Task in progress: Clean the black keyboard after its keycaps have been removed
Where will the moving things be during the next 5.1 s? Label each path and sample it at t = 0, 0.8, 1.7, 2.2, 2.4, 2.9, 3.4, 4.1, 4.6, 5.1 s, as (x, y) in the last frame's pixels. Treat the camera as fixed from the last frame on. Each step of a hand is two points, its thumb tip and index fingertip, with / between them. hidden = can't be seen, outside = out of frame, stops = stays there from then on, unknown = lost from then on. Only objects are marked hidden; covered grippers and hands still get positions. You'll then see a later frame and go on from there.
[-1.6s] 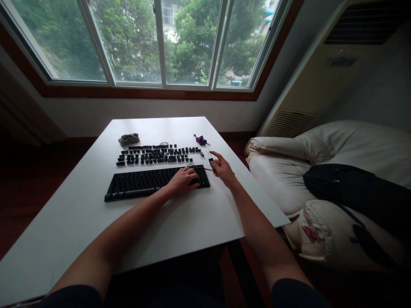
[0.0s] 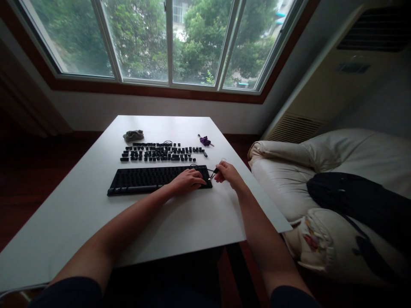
right hand: (215, 165)/(218, 169) (211, 172)/(214, 175) (218, 169)/(218, 173) (213, 171)/(214, 175) (208, 175)/(210, 177) (208, 179)/(209, 178) (211, 177)/(212, 177) stops

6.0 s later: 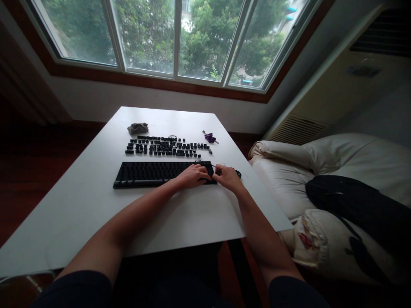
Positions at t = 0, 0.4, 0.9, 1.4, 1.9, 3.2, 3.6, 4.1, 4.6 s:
wire keycap puller: (218, 171) (221, 171) (222, 163) (214, 163) (223, 165) (213, 166) (210, 166) (208, 159) (203, 156)
black keycap: hidden hidden (211, 170) (204, 163) (205, 165) (204, 164) (204, 164) (202, 158) hidden
left hand: (206, 181)/(211, 181) (206, 181)/(211, 180) (206, 178)/(208, 178) (202, 169)/(202, 166) (203, 170)/(203, 166) (203, 171)/(201, 168) (202, 170)/(200, 170) (201, 169)/(202, 169) (159, 158)/(160, 159)
right hand: (214, 176)/(215, 175) (217, 173)/(219, 174) (215, 164)/(217, 166) (209, 161)/(210, 165) (220, 162)/(219, 165) (217, 165)/(213, 167) (206, 166)/(207, 167) (205, 159)/(206, 159) unknown

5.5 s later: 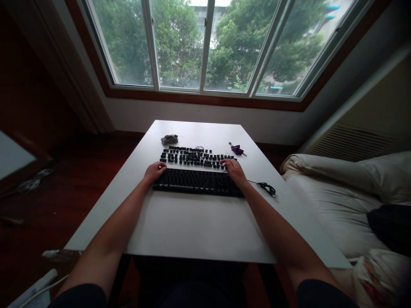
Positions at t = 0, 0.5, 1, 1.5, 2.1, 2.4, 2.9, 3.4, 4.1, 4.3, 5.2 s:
wire keycap puller: (227, 165) (169, 173) (170, 166) (170, 167) (169, 169) (169, 172) (168, 175) (167, 174) (165, 179) stops
left hand: (165, 169)/(166, 168) (166, 173)/(167, 170) (168, 174)/(170, 170) (164, 174)/(163, 176) (163, 177)/(163, 178) (162, 183)/(164, 182) (163, 191)/(164, 185) stops
right hand: (228, 161)/(223, 164) (169, 173)/(168, 174) (166, 170)/(167, 164) (171, 166)/(168, 165) (165, 169)/(166, 171) (165, 170)/(165, 172) (166, 173)/(166, 174) (166, 174)/(167, 176) (163, 181)/(164, 182) (166, 178)/(167, 181) (163, 181)/(164, 183)

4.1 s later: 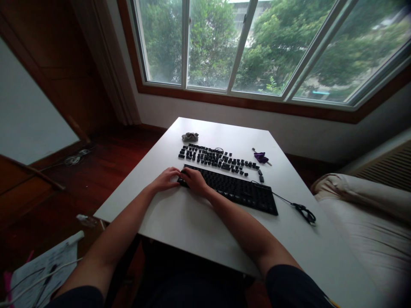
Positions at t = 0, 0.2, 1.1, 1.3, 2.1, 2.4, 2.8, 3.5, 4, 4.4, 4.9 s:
wire keycap puller: (183, 174) (184, 173) (182, 174) (182, 174) (187, 168) (193, 164) (199, 160) stops
black keycap: hidden hidden hidden hidden (184, 176) (189, 169) (192, 164) stops
left hand: (180, 184)/(182, 178) (181, 183)/(182, 179) (181, 184)/(180, 180) (181, 184)/(180, 180) (182, 177)/(184, 173) (187, 171)/(189, 167) (191, 166)/(193, 163) stops
right hand: (180, 175)/(181, 176) (184, 172)/(184, 175) (181, 175)/(181, 177) (181, 177)/(180, 178) (187, 168)/(187, 171) (193, 164)/(191, 165) (198, 160)/(196, 160) (198, 160)/(197, 161) stops

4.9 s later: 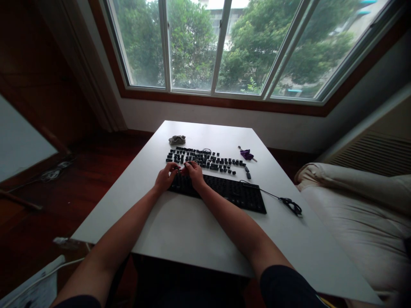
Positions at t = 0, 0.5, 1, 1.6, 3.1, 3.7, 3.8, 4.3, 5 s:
wire keycap puller: (186, 165) (187, 166) (188, 165) (188, 164) (184, 166) (177, 173) (176, 173) (174, 176) (179, 173)
black keycap: (175, 169) (171, 167) (164, 164) stops
left hand: (177, 171)/(178, 166) (173, 169)/(173, 162) (168, 164)/(164, 166) (166, 167)/(165, 163) (174, 175)/(173, 175) (173, 178)/(175, 179) stops
right hand: (186, 164)/(186, 164) (187, 163)/(187, 164) (186, 164)/(186, 165) (184, 166)/(184, 165) (184, 164)/(182, 166) (173, 172)/(174, 174) (172, 174)/(173, 175) (169, 181)/(170, 181) (176, 172)/(175, 175)

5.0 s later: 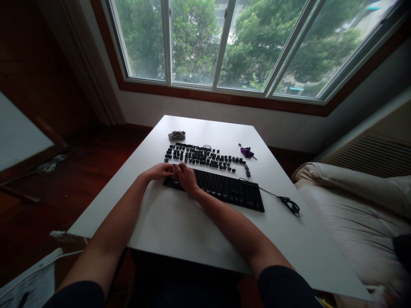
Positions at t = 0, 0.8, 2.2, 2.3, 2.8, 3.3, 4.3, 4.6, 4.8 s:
wire keycap puller: (179, 169) (183, 163) (185, 161) (185, 161) (188, 161) (191, 161) (184, 167) stops
black keycap: (176, 177) (180, 166) (180, 162) (180, 162) (179, 162) (177, 158) (169, 161) stops
left hand: (173, 175)/(172, 174) (179, 170)/(179, 166) (178, 165)/(180, 161) (178, 165)/(180, 161) (179, 166)/(180, 160) (178, 162)/(179, 159) (168, 163)/(171, 160) stops
right hand: (175, 168)/(174, 171) (184, 161)/(183, 164) (185, 162)/(183, 163) (185, 162)/(183, 163) (186, 161)/(185, 163) (189, 160)/(188, 162) (181, 167)/(179, 170) stops

